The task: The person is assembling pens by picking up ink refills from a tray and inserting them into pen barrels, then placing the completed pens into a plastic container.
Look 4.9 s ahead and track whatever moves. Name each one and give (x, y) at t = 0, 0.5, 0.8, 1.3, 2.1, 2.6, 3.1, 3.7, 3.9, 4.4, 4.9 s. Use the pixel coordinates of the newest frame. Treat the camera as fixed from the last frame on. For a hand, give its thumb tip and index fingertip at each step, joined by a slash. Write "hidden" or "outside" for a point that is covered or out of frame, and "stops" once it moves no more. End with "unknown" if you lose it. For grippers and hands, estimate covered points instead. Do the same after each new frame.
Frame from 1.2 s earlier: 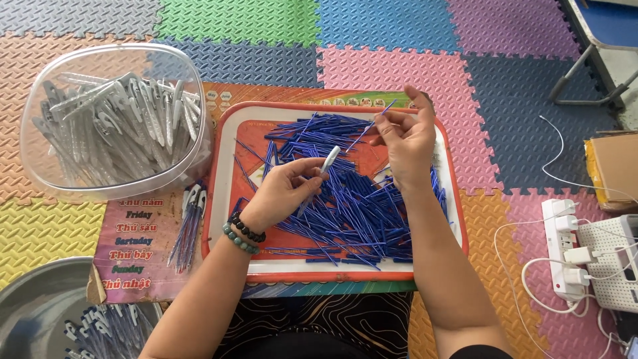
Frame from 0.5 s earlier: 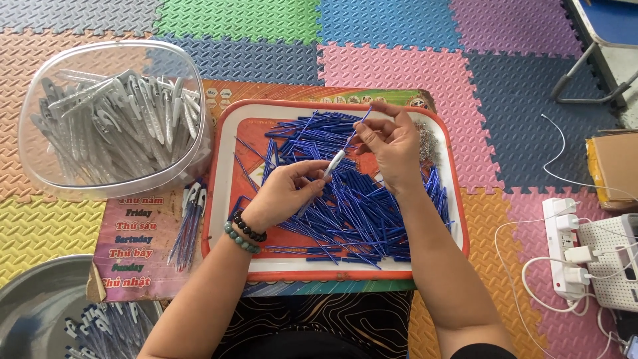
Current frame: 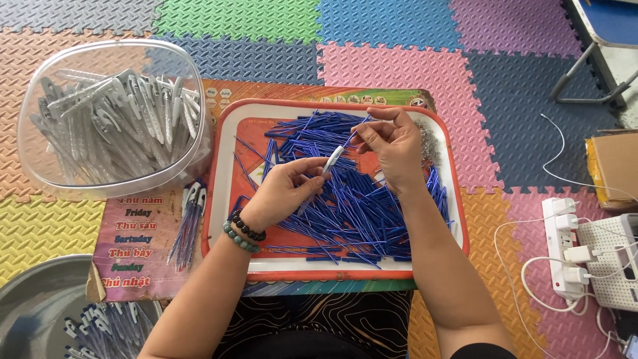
clear pen barrel with white clip: (321, 177) (318, 170) (311, 164) (304, 153) (320, 171) stops
blue ink refill: (352, 137) (322, 163) (310, 169) (307, 169) hidden hidden hidden hidden hidden hidden hidden
short blue pen plunger: hidden hidden hidden hidden (353, 136) (357, 133) (350, 138) (348, 143) (348, 144) stops
left hand: (319, 182)/(328, 160) (317, 174)/(323, 151) (311, 164)/(313, 140) (303, 154)/(299, 127) (318, 177)/(325, 152) stops
right hand: (362, 126)/(370, 112) (347, 136)/(340, 136) (342, 169)/(342, 162) (355, 167)/(344, 150) (356, 135)/(358, 113) (364, 127)/(371, 117) (358, 129)/(361, 119) (358, 133)/(358, 131) (354, 136)/(352, 135) (349, 144)/(347, 141) (349, 142)/(349, 141)

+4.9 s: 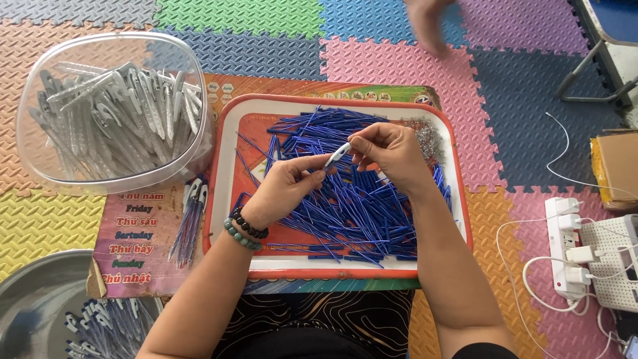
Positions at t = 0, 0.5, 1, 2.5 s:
clear pen barrel with white clip: (325, 169) (230, 179) (192, 206) hidden
short blue pen plunger: (350, 144) (254, 147) hidden hidden
left hand: (321, 174)/(330, 153) (233, 190)/(237, 167) (198, 211)/(193, 197) (320, 192)/(333, 145)
right hand: (354, 138)/(354, 138) (386, 140)/(386, 137) (385, 146)/(386, 144) (377, 118)/(382, 112)

